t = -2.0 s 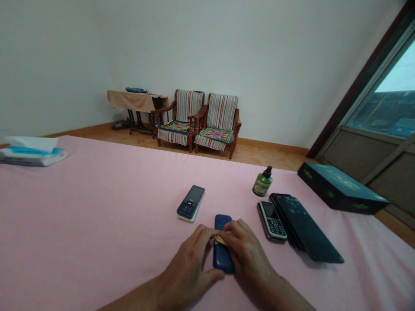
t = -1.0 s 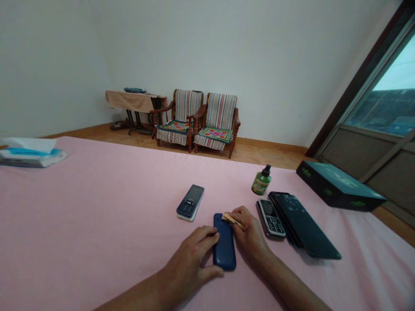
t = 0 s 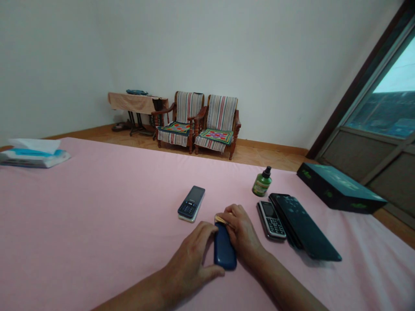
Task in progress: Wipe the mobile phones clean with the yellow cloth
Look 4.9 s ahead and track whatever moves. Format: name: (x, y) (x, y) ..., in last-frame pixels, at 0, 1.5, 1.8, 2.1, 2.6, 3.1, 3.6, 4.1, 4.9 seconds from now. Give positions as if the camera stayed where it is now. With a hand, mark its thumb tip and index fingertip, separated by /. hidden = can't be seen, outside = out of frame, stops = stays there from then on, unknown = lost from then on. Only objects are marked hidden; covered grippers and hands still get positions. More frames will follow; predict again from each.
yellow cloth: (220, 220) (242, 237) (245, 237) (240, 242) (244, 237) (226, 253) (257, 270) (288, 263) (293, 263)
blue keypad phone: (224, 244) (226, 242) (232, 245) (225, 244) (222, 250) (219, 250) (222, 252) (250, 229) (276, 218)
left hand: (222, 274)/(225, 234) (219, 256)/(225, 242) (232, 274)/(231, 237) (233, 278)/(224, 229) (224, 293)/(215, 218) (221, 293)/(216, 220) (224, 302)/(216, 218) (254, 263)/(250, 203) (279, 243)/(269, 188)
right hand: (226, 224)/(215, 221) (237, 235)/(236, 245) (238, 232)/(236, 242) (233, 237)/(231, 248) (237, 234)/(232, 238) (228, 256)/(219, 261) (248, 270)/(242, 275) (280, 260)/(275, 250) (285, 259)/(279, 248)

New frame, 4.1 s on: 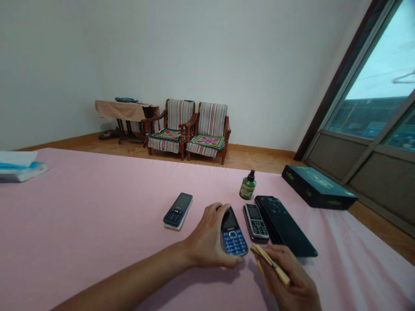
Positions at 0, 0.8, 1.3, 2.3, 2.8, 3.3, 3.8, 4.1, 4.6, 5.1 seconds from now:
yellow cloth: (269, 263) (273, 263) (254, 265) (270, 260) (290, 256) (287, 256) (280, 258) (279, 257) (257, 257) (222, 227)
blue keypad phone: (233, 232) (259, 220) (258, 220) (258, 220) (263, 220) stops
black keypad phone: (178, 210) (178, 210) (180, 209) (191, 233) (191, 233) (191, 233) (194, 236) (198, 237) (212, 252) (212, 253)
left hand: (238, 267)/(234, 207) (262, 244)/(253, 192) (185, 217)/(182, 192) (228, 247)/(228, 221) (258, 206)/(246, 204) (260, 210)/(247, 203) (181, 260)/(207, 215) (189, 268)/(213, 218) (207, 295)/(213, 245) (205, 295)/(211, 250)
right hand: (262, 261)/(258, 252) (266, 259)/(261, 249) (248, 260)/(242, 261) (263, 255)/(259, 248) (284, 251)/(282, 245) (281, 252)/(278, 247) (273, 253)/(270, 246) (273, 252)/(270, 246) (250, 255)/(245, 252) (220, 226)/(215, 232)

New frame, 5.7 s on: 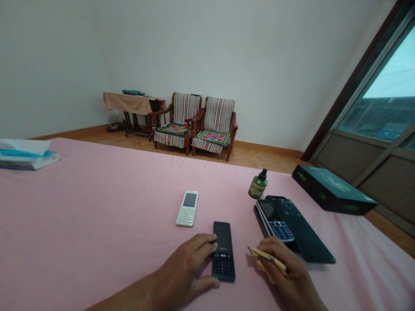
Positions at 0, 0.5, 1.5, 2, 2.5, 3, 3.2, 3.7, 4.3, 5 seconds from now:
yellow cloth: (267, 258) (282, 282) (223, 245) (219, 236) (220, 254) (237, 255) (227, 257) (230, 258) (225, 262) (224, 264)
left hand: (217, 289)/(222, 248) (217, 287)/(223, 248) (217, 290)/(225, 258) (219, 289)/(223, 259) (217, 287)/(220, 245) (216, 288)/(222, 245) stops
right hand: (263, 259)/(257, 263) (269, 271)/(261, 267) (226, 248)/(215, 252) (220, 236)/(211, 240) (225, 259)/(212, 262) (242, 261)/(236, 269) (231, 263)/(223, 270) (236, 265)/(228, 272) (232, 272)/(223, 277) (232, 273)/(223, 279)

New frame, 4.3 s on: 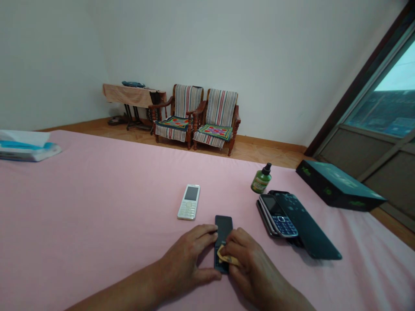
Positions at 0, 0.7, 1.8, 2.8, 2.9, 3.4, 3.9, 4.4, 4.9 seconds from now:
yellow cloth: (226, 256) (225, 257) (222, 219) (216, 214) (217, 213) (234, 216) (237, 246) (225, 220) (223, 220)
left hand: (217, 281)/(224, 238) (218, 280)/(225, 240) (217, 270)/(223, 257) (224, 280)/(227, 246) (225, 280)/(227, 245) (223, 278)/(226, 244) (222, 278)/(227, 243) (220, 281)/(225, 245) (220, 279)/(226, 247)
right hand: (233, 265)/(224, 270) (234, 266)/(224, 271) (226, 222)/(218, 227) (219, 213)/(213, 218) (222, 213)/(215, 217) (236, 216)/(230, 218) (240, 253)/(229, 256) (229, 222)/(222, 226) (228, 222)/(220, 226)

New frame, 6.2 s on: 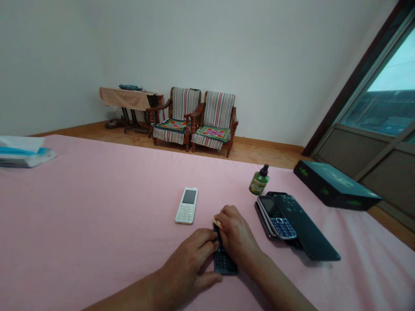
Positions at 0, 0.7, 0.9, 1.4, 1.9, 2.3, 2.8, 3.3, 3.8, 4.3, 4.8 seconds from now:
yellow cloth: (217, 222) (235, 221) (237, 228) (237, 231) (237, 236) (225, 222) (219, 229) (221, 223) (220, 238) (221, 256) (224, 254)
left hand: (219, 280)/(228, 251) (218, 280)/(225, 247) (217, 281)/(225, 247) (216, 280)/(226, 249) (216, 279)/(225, 248) (217, 277)/(225, 246) (218, 277)/(224, 253) (218, 276)/(223, 256) (218, 276)/(219, 252) (220, 278)/(222, 237) (221, 279)/(227, 239)
right hand: (223, 223)/(217, 230) (239, 223)/(230, 223) (241, 231)/(231, 231) (242, 234)/(231, 235) (243, 240)/(233, 237) (228, 224)/(221, 222) (222, 231)/(216, 235) (223, 223)/(214, 226) (223, 238)/(215, 246) (223, 260)/(212, 257) (228, 256)/(216, 256)

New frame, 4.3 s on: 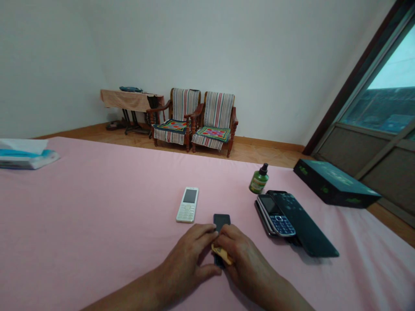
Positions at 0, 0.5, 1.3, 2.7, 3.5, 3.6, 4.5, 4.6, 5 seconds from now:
yellow cloth: (221, 253) (224, 252) (230, 254) (226, 253) (225, 254) (234, 253) (240, 249) (237, 240) (241, 252)
left hand: (220, 275)/(223, 235) (222, 276)/(227, 237) (221, 277)/(223, 235) (221, 276)/(226, 237) (222, 275)/(226, 238) (220, 275)/(226, 236) (214, 263)/(219, 229) stops
right hand: (224, 257)/(212, 255) (228, 254)/(216, 254) (233, 259)/(225, 264) (230, 258)/(220, 259) (228, 260)/(219, 258) (239, 257)/(230, 258) (244, 253)/(235, 254) (242, 247)/(233, 247) (245, 260)/(235, 260)

